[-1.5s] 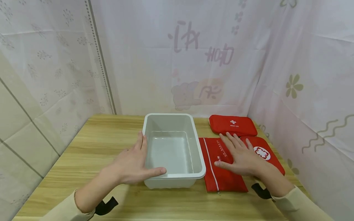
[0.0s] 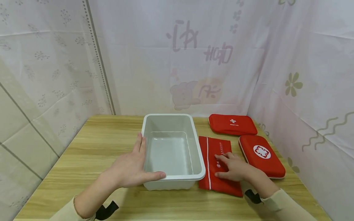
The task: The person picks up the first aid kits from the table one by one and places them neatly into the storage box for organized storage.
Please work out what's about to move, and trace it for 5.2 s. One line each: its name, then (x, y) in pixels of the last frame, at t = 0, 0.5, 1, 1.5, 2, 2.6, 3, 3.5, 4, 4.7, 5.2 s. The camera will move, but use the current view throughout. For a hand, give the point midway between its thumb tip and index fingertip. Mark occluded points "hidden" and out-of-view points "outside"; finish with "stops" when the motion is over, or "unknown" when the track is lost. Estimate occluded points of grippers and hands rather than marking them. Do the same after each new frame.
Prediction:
flat red pouch with white zipper: (217, 164) (218, 167) (221, 171) (222, 173) (221, 173) (222, 172) (223, 170) (228, 163) (234, 156) (238, 147) (223, 139)
right hand: (222, 167) (223, 170) (226, 175) (231, 157) (231, 151) (229, 150) (231, 147) (238, 138) (245, 132) (250, 119) (232, 110)

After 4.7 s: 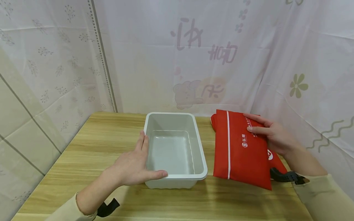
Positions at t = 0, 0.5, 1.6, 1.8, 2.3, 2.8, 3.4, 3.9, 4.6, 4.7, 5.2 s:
flat red pouch with white zipper: (241, 148) (226, 139) (180, 134) (175, 138) (168, 147) (169, 150) (171, 153) stops
red hard case with round emblem: (272, 158) (272, 158) (272, 158) (272, 158) (272, 158) (272, 158) (272, 158) (272, 158) (266, 156) (266, 157) (262, 158)
right hand: (253, 120) (236, 110) (191, 108) (184, 112) (174, 123) (177, 125) (192, 119) (221, 120) (270, 144) (270, 147) (267, 151)

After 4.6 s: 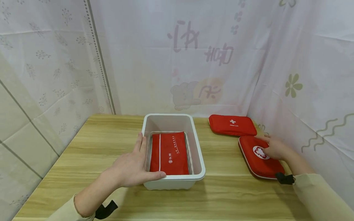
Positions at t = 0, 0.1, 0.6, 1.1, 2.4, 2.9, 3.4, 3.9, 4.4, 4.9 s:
red hard case with round emblem: (261, 156) (261, 156) (258, 157) (247, 157) (227, 160) (224, 161) (222, 161) (219, 159) stops
right hand: (267, 144) (267, 147) (264, 150) (257, 153) (233, 155) (229, 156) (228, 156) (224, 154) (228, 143) (224, 145)

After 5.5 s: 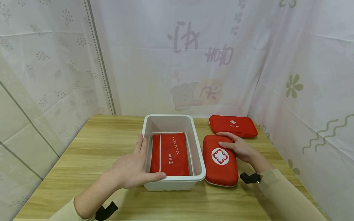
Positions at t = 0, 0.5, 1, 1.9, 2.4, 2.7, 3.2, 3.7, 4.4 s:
red hard case with round emblem: (220, 159) (222, 160) (228, 155) (227, 143) (220, 137) (210, 133) (191, 127) (174, 130) (163, 145)
right hand: (224, 139) (226, 138) (233, 132) (230, 119) (223, 114) (214, 110) (195, 104) (178, 107) (167, 122)

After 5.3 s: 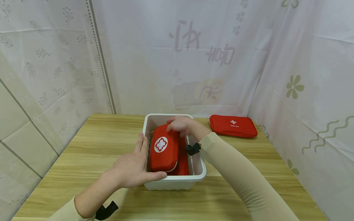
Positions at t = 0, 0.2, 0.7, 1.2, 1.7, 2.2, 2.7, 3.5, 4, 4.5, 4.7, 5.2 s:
red first aid bag with white cross: (233, 125) (233, 125) (233, 125) (233, 125) (234, 124) (233, 125) (234, 130) (234, 136) (232, 141) (232, 145) (231, 147) (230, 153)
right hand: (172, 126) (173, 127) (177, 122) (203, 110) (230, 121) (236, 131) (241, 137) (242, 142) (238, 144) (238, 149) (236, 151) (233, 158)

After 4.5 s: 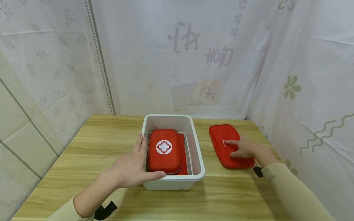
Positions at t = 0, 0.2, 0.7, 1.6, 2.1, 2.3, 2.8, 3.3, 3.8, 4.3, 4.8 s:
red first aid bag with white cross: (230, 145) (229, 148) (228, 154) (227, 164) (227, 163) (228, 163) (229, 163) (232, 164) (235, 156) (237, 147) (228, 134)
right hand: (236, 149) (234, 152) (231, 159) (229, 168) (238, 142) (236, 143) (235, 141) (239, 143) (246, 135) (250, 125) (241, 111)

